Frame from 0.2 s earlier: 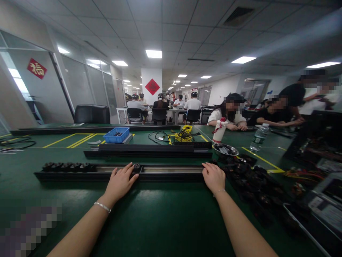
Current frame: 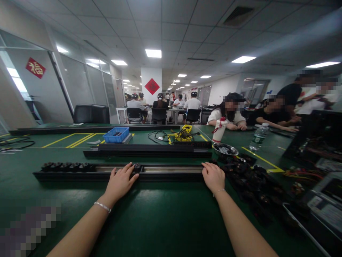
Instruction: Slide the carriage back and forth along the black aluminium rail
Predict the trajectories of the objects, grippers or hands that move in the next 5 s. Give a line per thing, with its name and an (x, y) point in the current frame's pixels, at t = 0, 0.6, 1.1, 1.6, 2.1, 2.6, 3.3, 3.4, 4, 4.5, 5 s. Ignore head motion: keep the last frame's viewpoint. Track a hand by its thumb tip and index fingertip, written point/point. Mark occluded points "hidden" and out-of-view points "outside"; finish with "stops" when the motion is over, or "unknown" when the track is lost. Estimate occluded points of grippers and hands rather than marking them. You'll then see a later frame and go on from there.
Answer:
small black carriage: (138, 168) (139, 168) (141, 168) (142, 168) (143, 168) (145, 168) (148, 168) (148, 168) (148, 169) (151, 168) (153, 169)
left hand: (137, 174)/(136, 167) (138, 175)/(136, 166) (139, 176)/(137, 166) (138, 177)/(138, 166) (140, 178)/(140, 166) (141, 179)/(141, 166) (142, 179)/(143, 165) (143, 179)/(144, 165) (146, 182)/(145, 166) (147, 182)/(148, 165) (147, 181)/(148, 166)

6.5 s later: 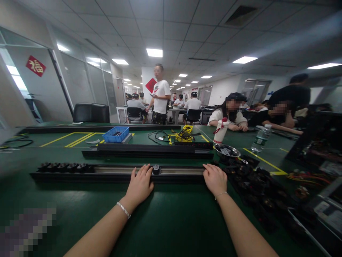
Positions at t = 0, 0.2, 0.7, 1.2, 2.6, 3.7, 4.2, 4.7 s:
small black carriage: (156, 170) (158, 170) (161, 170) (162, 170) (167, 170) (168, 170) (170, 170) (171, 170)
left hand: (150, 182)/(153, 169) (150, 181)/(154, 169) (151, 182)/(157, 169) (156, 183)/(159, 170) stops
right hand: (207, 171)/(203, 166) (207, 170)/(203, 166) (207, 170)/(203, 166) (207, 170)/(203, 166) (180, 180)/(174, 171) (180, 180)/(172, 172) (180, 180)/(173, 173) (181, 179)/(175, 174)

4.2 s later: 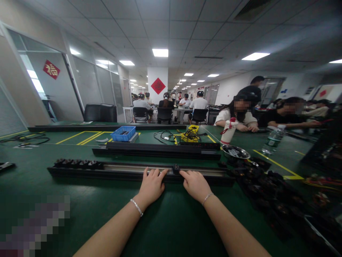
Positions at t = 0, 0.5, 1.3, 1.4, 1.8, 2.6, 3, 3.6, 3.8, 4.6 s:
small black carriage: (176, 169) (177, 169) (180, 169) (180, 169) (180, 169) (183, 169) (183, 169) (186, 169) (188, 169) (190, 170)
right hand: (186, 180)/(179, 173) (187, 179)/(181, 174) (191, 179)/(184, 174) (191, 179)/(184, 175) (191, 178)/(184, 174) (193, 178)/(187, 175) (194, 178)/(187, 175) (196, 177)/(191, 176) (198, 177)/(193, 177) (187, 170)/(187, 166)

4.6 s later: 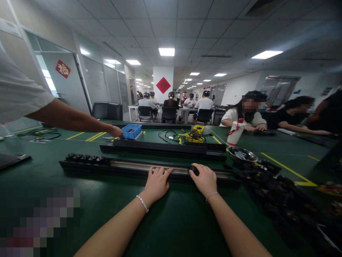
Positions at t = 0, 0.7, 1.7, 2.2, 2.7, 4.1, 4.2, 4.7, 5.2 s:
small black carriage: (195, 170) (197, 170) (200, 170) (202, 170) (205, 170) (209, 170) stops
right hand: (192, 170)/(192, 166) (194, 169)/(195, 168) (198, 170)/(199, 169) (199, 171)/(201, 170) (202, 171)/(204, 167) (207, 172)/(208, 166) (207, 172)/(209, 166) stops

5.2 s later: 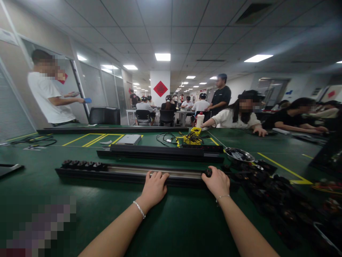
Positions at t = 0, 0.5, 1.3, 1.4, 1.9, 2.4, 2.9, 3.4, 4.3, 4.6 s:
small black carriage: (208, 172) (210, 173) (212, 172) (212, 172) (214, 172) (216, 172) (219, 173) (220, 173) (223, 173) (225, 172)
right hand: (205, 174)/(209, 169) (207, 174)/(210, 169) (210, 175)/(211, 167) (210, 175)/(212, 167) (211, 174)/(214, 168) (213, 175)/(217, 168) (216, 175)/(219, 168) (217, 174)/(220, 168) (221, 174)/(224, 169) (223, 175)/(226, 168)

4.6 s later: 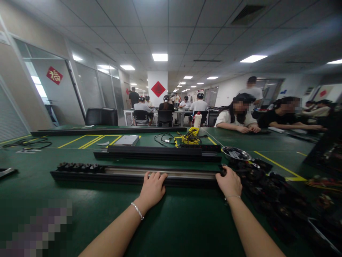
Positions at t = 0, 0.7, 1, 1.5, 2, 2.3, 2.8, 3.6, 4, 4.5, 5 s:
small black carriage: (223, 171) (226, 172) (227, 172) (229, 172) (231, 172) (232, 173) (239, 174) (259, 175) (257, 173) hidden hidden
left hand: (164, 185)/(168, 176) (163, 185)/(168, 176) (163, 185)/(167, 176) (163, 185)/(167, 176) (163, 185)/(168, 176) (163, 185)/(168, 176) (163, 185)/(167, 176) (163, 182)/(166, 175) (162, 180)/(162, 176) (135, 167)/(132, 161) (112, 168)/(99, 165)
right hand: (220, 173)/(223, 167) (223, 174)/(226, 168) (224, 174)/(226, 168) (225, 174)/(229, 168) (226, 174)/(230, 168) (227, 174)/(234, 168) (233, 175)/(235, 172) (250, 178)/(268, 174) (242, 176)/(264, 169) (219, 173)/(216, 168) (220, 174)/(217, 168)

